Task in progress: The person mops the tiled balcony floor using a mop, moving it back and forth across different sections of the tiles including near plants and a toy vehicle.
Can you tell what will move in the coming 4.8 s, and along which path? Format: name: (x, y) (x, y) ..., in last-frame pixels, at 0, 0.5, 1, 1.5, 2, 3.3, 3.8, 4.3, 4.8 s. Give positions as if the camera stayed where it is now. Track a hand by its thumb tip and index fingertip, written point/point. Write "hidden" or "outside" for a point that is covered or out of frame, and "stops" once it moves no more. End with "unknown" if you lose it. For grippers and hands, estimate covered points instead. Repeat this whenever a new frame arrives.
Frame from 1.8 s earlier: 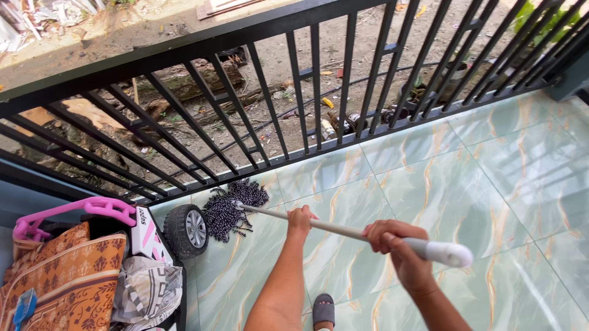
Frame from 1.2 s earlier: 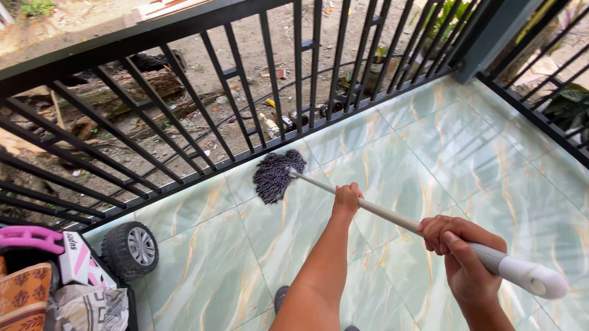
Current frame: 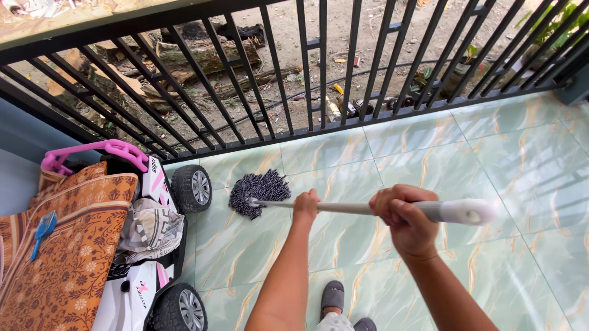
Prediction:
string mop with grey handle: (288, 205) (273, 212) (388, 190) (495, 167) (421, 196) (292, 217) (268, 215) (233, 210) (294, 200)
left hand: (313, 191)/(320, 204) (293, 201)/(302, 215) (401, 190)/(402, 199) (508, 171)/(508, 187) (442, 195)/(441, 203) (321, 206)/(322, 207) (298, 207)/(298, 209) (256, 204)/(255, 201) (325, 183)/(332, 196)
right hand: (400, 205)/(402, 218) (374, 225)/(375, 237) (581, 220)/(579, 232) outside outside (416, 186)/(417, 205) (396, 193)/(395, 211) (302, 198)/(299, 206) (414, 162)/(410, 181)

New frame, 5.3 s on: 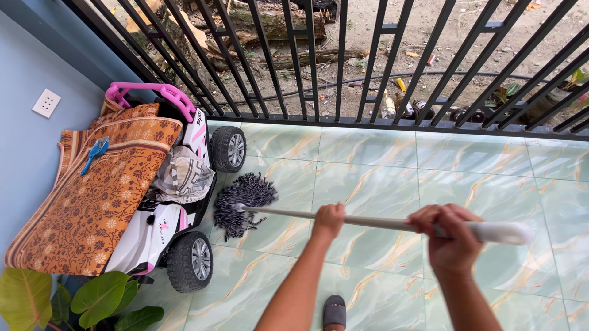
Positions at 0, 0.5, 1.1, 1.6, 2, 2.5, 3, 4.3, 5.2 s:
string mop with grey handle: (308, 215) (310, 223) (435, 210) (387, 237) (336, 245) (310, 203) (317, 237) (403, 163) (420, 237)
left hand: (340, 205)/(339, 217) (336, 213)/(337, 220) (457, 210)/(455, 226) (404, 217)/(398, 222) (341, 212)/(351, 225) (323, 191)/(330, 205) (317, 210)/(331, 223) (410, 162)/(410, 162) (410, 210)/(406, 210)
right hand: (447, 216)/(448, 237) (444, 227)/(432, 241) outside (587, 234)/outside (466, 204)/(481, 225) (424, 203)/(422, 215) (423, 195)/(429, 211) outside outside

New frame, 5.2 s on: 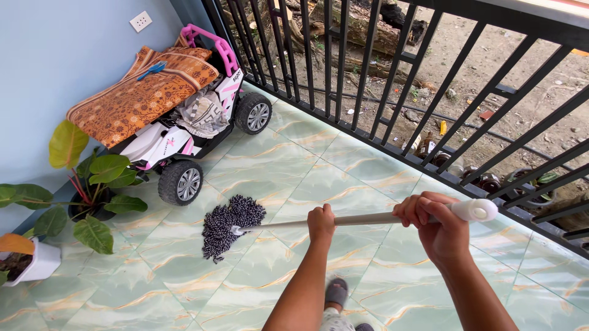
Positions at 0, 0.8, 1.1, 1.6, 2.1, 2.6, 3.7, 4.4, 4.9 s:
string mop with grey handle: (301, 223) (372, 156) (367, 167) (364, 228) (432, 235) (523, 201) (462, 291) (551, 205) outside
left hand: (332, 216)/(329, 214) (401, 168)/(398, 174) (394, 166)/(395, 180) (376, 213)/(377, 223) (424, 210)/(429, 227) (511, 198)/(506, 213) (460, 252)/(460, 269) (542, 199)/(538, 217) outside
right hand: (425, 201)/(429, 221) (502, 170)/(495, 188) (514, 162)/(512, 183) (527, 192)/(537, 214) outside outside outside outside outside

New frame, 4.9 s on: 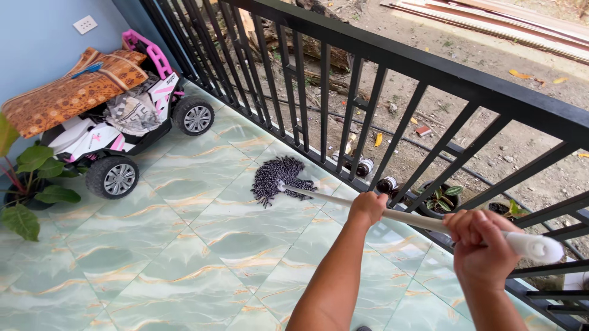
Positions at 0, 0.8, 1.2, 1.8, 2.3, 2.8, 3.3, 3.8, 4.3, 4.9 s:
string mop with grey handle: (345, 202) (189, 285) (216, 297) (387, 243) (383, 274) outside outside (450, 300) (437, 287) outside
left hand: (383, 194)/(381, 213) (241, 254)/(246, 267) (260, 259)/(273, 274) (425, 227)/(423, 241) (420, 242)/(419, 254) (340, 293)/(341, 303) (356, 324)/outside (480, 263)/(481, 278) (474, 251)/(469, 256) (260, 298)/(272, 312)
right hand: (479, 215)/(477, 243) (268, 265)/(279, 289) (315, 285)/(323, 313) (580, 308)/outside outside outside outside outside outside outside

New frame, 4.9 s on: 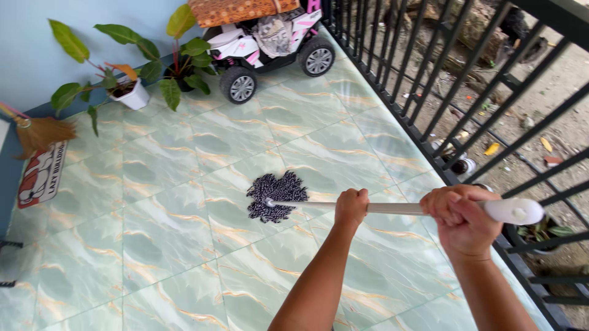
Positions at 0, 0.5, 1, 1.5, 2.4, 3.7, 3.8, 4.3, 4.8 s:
string mop with grey handle: (329, 205) (250, 224) (340, 193) (377, 176) (211, 145) (252, 118) (234, 120) (194, 120) (256, 79)
left hand: (364, 191)/(367, 207) (283, 208)/(290, 222) (379, 183)/(383, 199) (424, 173)/(419, 184) (245, 157)/(247, 165) (296, 130)/(295, 130) (278, 135)/(277, 130) (232, 138)/(233, 138) (296, 98)/(293, 97)
right hand: (456, 198)/(462, 221) (330, 202)/(342, 219) (475, 190)/(481, 216) (545, 161)/(544, 191) (250, 132)/(256, 143) (308, 78)/(306, 96) (283, 83)/(282, 98) (221, 87)/(226, 96) (294, 37)/(296, 51)

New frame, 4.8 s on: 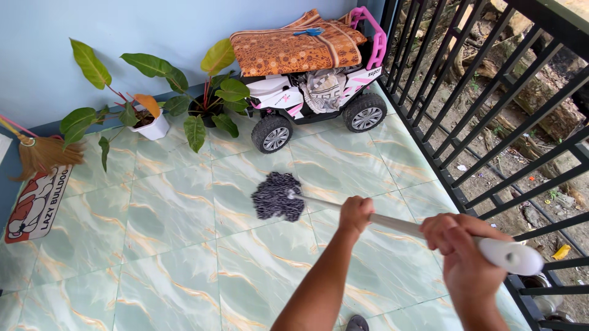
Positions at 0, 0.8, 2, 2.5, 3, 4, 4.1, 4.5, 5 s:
string mop with grey handle: (334, 207) (336, 154) (245, 192) (214, 184) (176, 132) (186, 104) (184, 102) (164, 104) (165, 116)
left hand: (372, 213)/(369, 212) (378, 163)/(375, 176) (293, 190)/(293, 204) (266, 195)/(265, 200) (212, 149)/(215, 152) (211, 124)/(218, 124) (207, 125)/(214, 122) (197, 133)/(191, 134) (197, 148)/(197, 149)
right hand: (448, 227)/(454, 258) (416, 164)/(412, 186) (322, 185)/(318, 207) (253, 194)/(249, 215) (171, 143)/(171, 154) (165, 111)/(165, 121) (162, 111)/(162, 119) (145, 119)/(143, 125) (155, 125)/(149, 135)

